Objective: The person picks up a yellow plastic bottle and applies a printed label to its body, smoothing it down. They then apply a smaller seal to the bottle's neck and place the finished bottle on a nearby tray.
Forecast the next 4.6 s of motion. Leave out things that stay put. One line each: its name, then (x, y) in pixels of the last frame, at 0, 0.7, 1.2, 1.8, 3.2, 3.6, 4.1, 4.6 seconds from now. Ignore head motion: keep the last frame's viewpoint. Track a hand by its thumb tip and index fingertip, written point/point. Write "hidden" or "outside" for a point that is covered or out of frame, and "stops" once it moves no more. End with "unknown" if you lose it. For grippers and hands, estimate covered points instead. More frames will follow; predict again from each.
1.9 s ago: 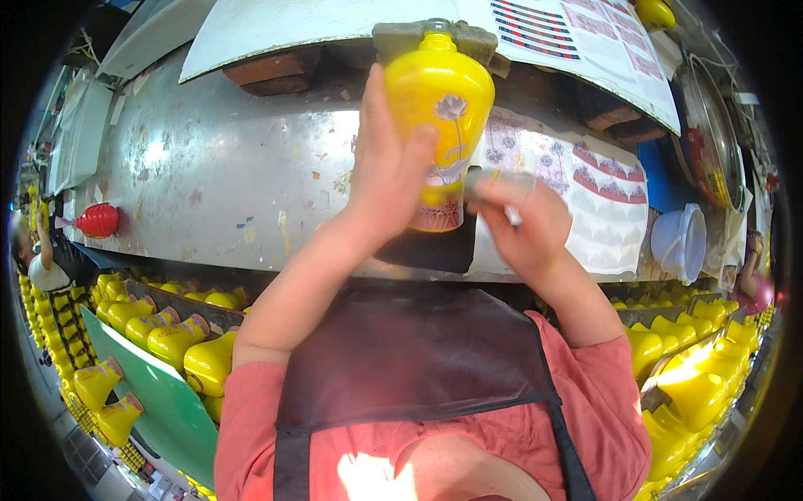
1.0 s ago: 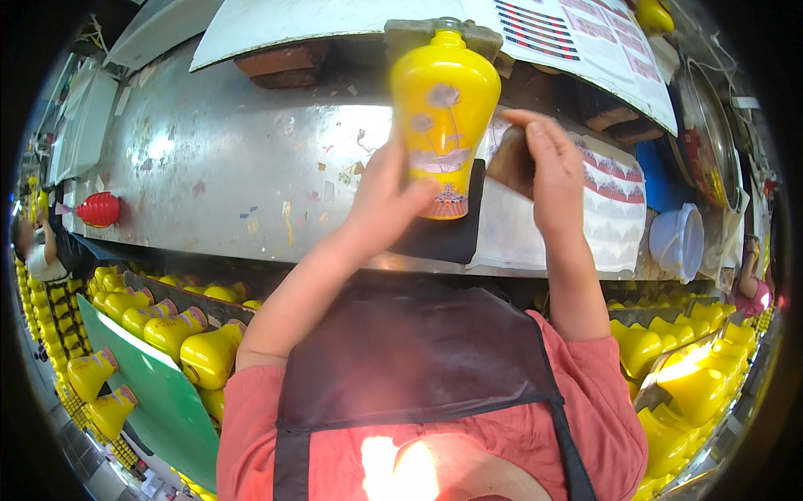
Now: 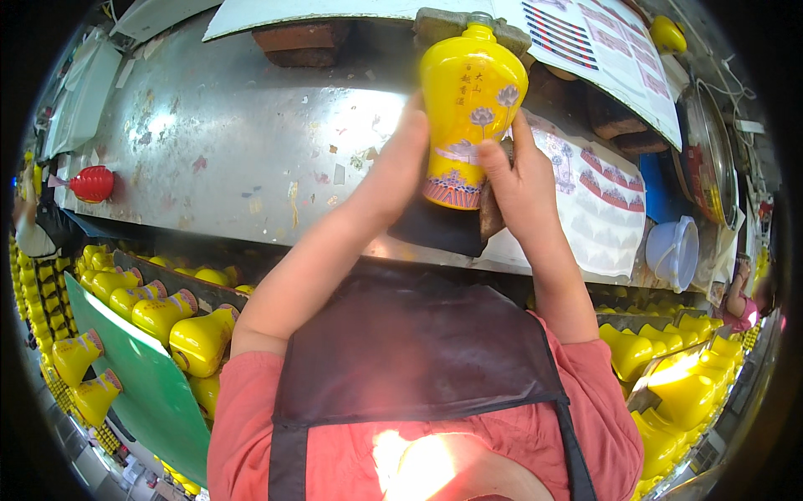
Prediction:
flat brown scraper: (492, 210) (501, 212) (505, 208) (473, 158) (520, 139) (501, 155) (517, 101) (540, 57)
left hand: (427, 113)/(438, 88) (452, 150)/(426, 81) (429, 134)/(419, 95) (410, 114)/(421, 83) (449, 104)/(407, 46) (455, 132)/(400, 63) (468, 151)/(403, 64) (484, 159)/(421, 59)
right hand: (477, 145)/(508, 106) (478, 149)/(500, 104) (495, 144)/(512, 101) (465, 213)/(453, 192) (528, 147)/(542, 123) (505, 150)/(523, 126) (518, 108)/(539, 80) (548, 63)/(558, 38)

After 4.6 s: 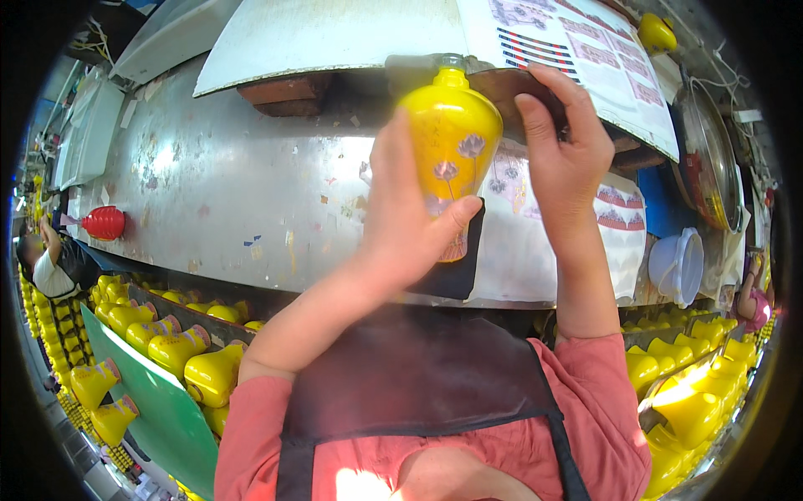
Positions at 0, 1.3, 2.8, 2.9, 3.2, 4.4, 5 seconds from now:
yellow decorated bottle: (449, 157) (445, 161) (450, 161) (449, 161) (446, 163) (454, 141) (456, 143)
flat brown scraper: (512, 95) (489, 201) (521, 111) (516, 117) (456, 150) hidden (439, 217)
left hand: (466, 204)/(395, 110) (424, 116)/(427, 89) (446, 136)/(431, 89) (446, 137)/(431, 89) (420, 129)/(429, 93) (472, 193)/(414, 130) (466, 221)/(418, 150)
right hand: (521, 100)/(529, 71) (463, 153)/(449, 107) (536, 121)/(552, 92) (530, 127)/(545, 100) (473, 197)/(455, 176) (479, 117)/(459, 104) (462, 193)/(436, 178)

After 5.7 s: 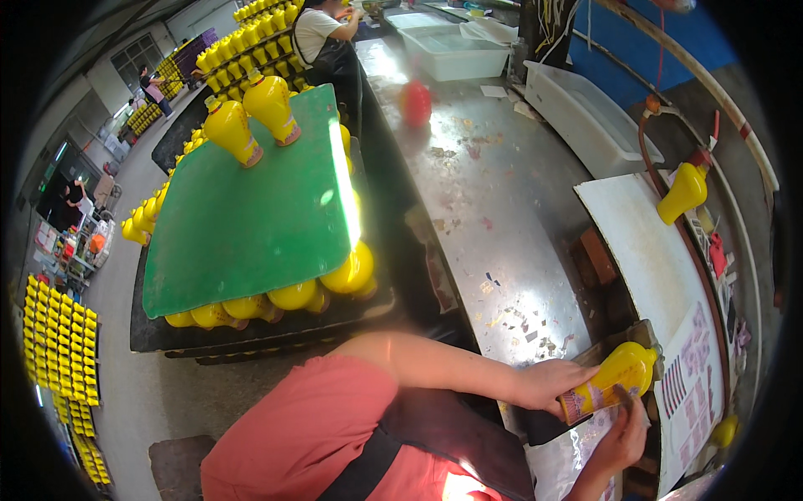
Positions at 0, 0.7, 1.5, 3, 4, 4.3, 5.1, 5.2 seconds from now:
flat brown scraper: (624, 397) (615, 402) (602, 407) (656, 382) (613, 392) (636, 415) (572, 439) (585, 445)
left hand: (557, 418)/(597, 364) (552, 412)/(589, 369) (559, 405)/(592, 363) (637, 368)/(642, 351) (628, 364)/(639, 339) (629, 334)/(627, 326) (626, 352)/(627, 330) (619, 364)/(622, 331)
right hand: (623, 410)/(634, 396) (615, 415)/(625, 402) (600, 415)/(611, 410) (664, 379)/(673, 376) (601, 406)/(617, 397) (647, 419)/(650, 415) (604, 409)/(624, 401) (618, 414)/(627, 404)

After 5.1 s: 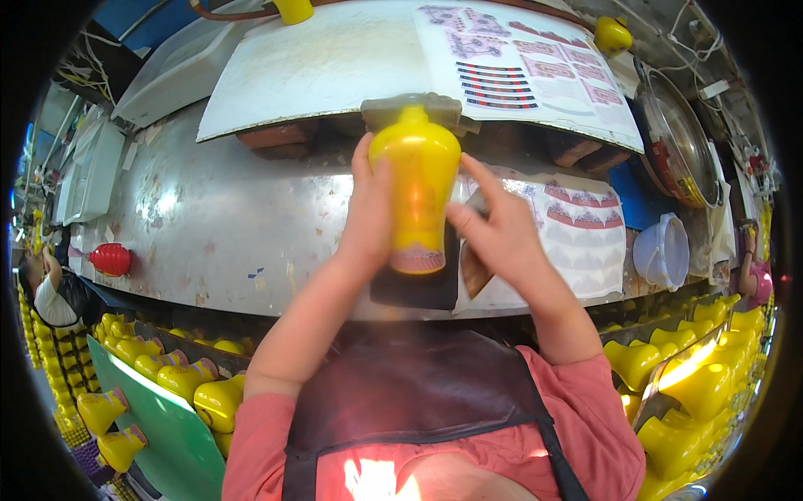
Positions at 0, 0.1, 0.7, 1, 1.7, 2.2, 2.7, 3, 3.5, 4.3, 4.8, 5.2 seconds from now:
yellow decorated bottle: (417, 184) (417, 185) (420, 185) (420, 186) (419, 184) (421, 188) (424, 198) (426, 204) (430, 216) (437, 234) (433, 240) (427, 247)
flat brown scraper: (474, 261) (493, 245) (527, 193) (526, 178) (530, 187) (477, 182) (485, 219) (486, 226) (491, 237) (509, 227) (517, 250) (515, 265)
narrow patterned neck seal strip: (502, 105) (502, 105) (497, 118) (496, 118) (473, 122) (429, 128) (438, 146) (441, 153) (444, 165) (444, 195) (446, 204) (440, 219)
left hand: (389, 156)/(375, 132) (402, 169)/(373, 139) (429, 202)/(371, 140) (426, 198)/(371, 136) (387, 128)/(410, 115) (402, 124)/(399, 130) (407, 139)/(400, 138) (408, 146)/(404, 142) (414, 165)/(406, 159) (418, 194)/(409, 190) (416, 202)/(411, 188) (404, 197)/(409, 187)
right hand: (455, 209)/(468, 166) (478, 187)/(475, 164) (530, 138)/(531, 136) (535, 124)/(509, 135) (495, 116)/(493, 124) (445, 121)/(449, 128) (463, 145)/(466, 149) (468, 150)/(469, 153) (471, 160)/(470, 158) (483, 150)/(479, 116) (461, 196)/(444, 175) (459, 211)/(443, 187)

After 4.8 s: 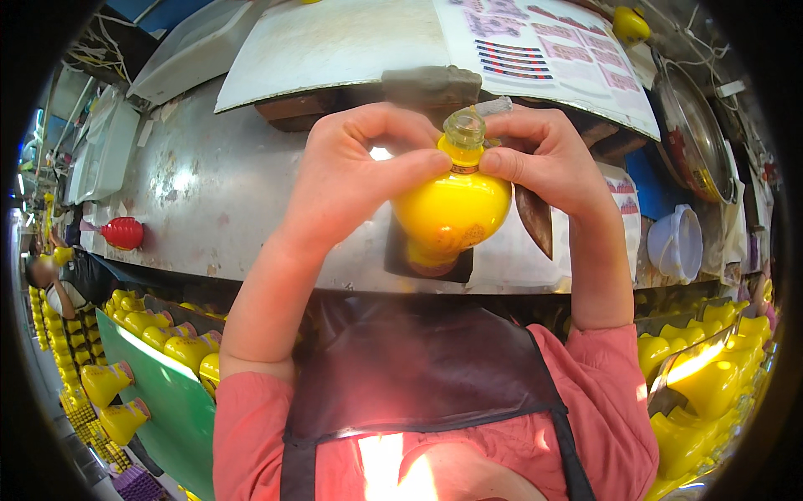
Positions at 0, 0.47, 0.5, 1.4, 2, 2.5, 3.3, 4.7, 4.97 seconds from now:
yellow decorated bottle: (450, 203) (444, 209) (445, 209) (451, 209) (449, 194) (443, 204) (443, 212) (437, 185) (437, 186)
flat brown scraper: (534, 218) (532, 230) (532, 230) (535, 229) (517, 214) (510, 236) (508, 259) (502, 216) (501, 217)
narrow patterned neck seal strip: (464, 169) (456, 184) (457, 185) (464, 176) (463, 165) (463, 155) hidden (445, 145) (446, 145)
left hand: (435, 162)/(430, 150) (423, 157)/(428, 149) (424, 156)/(429, 149) (423, 197)/(432, 152) (460, 115)/(445, 93) (451, 152)/(437, 130) (457, 179)/(448, 156) (430, 148)/(438, 94) (434, 148)/(440, 94)
right hand: (479, 160)/(463, 141) (477, 174)/(462, 151) (478, 175)/(463, 151) (487, 169)/(470, 144) (474, 139)/(474, 133) (474, 151)/(473, 149) (483, 175)/(486, 169) (469, 135)/(472, 128) (470, 139)/(472, 131)

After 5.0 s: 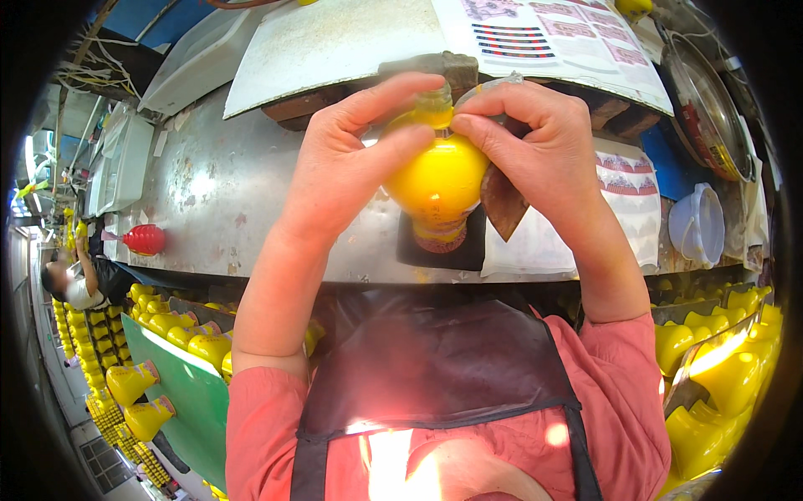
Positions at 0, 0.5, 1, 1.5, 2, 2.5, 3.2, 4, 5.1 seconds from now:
flat brown scraper: (504, 202) (511, 202) (510, 199) (510, 191) (521, 187) (521, 189) (510, 190) (513, 188) (499, 186)
narrow patterned neck seal strip: (442, 132) (446, 132) (445, 128) (444, 125) (439, 126) (449, 132) (436, 113) stops
left hand: (429, 136)/(432, 81) (425, 137)/(429, 82) (441, 126)/(435, 84) (432, 130)/(436, 77) (422, 117)/(434, 71) (433, 133)/(442, 82) (412, 96)/(428, 60) (418, 104)/(433, 62) (432, 117)/(436, 62)
right hand: (466, 123)/(468, 115) (464, 118)/(464, 110) (463, 118)/(458, 108) (461, 114)/(456, 106) (466, 115)/(456, 108) (462, 122)/(455, 112) (466, 102)/(455, 102) (465, 111)/(460, 105) (460, 101)/(467, 96)

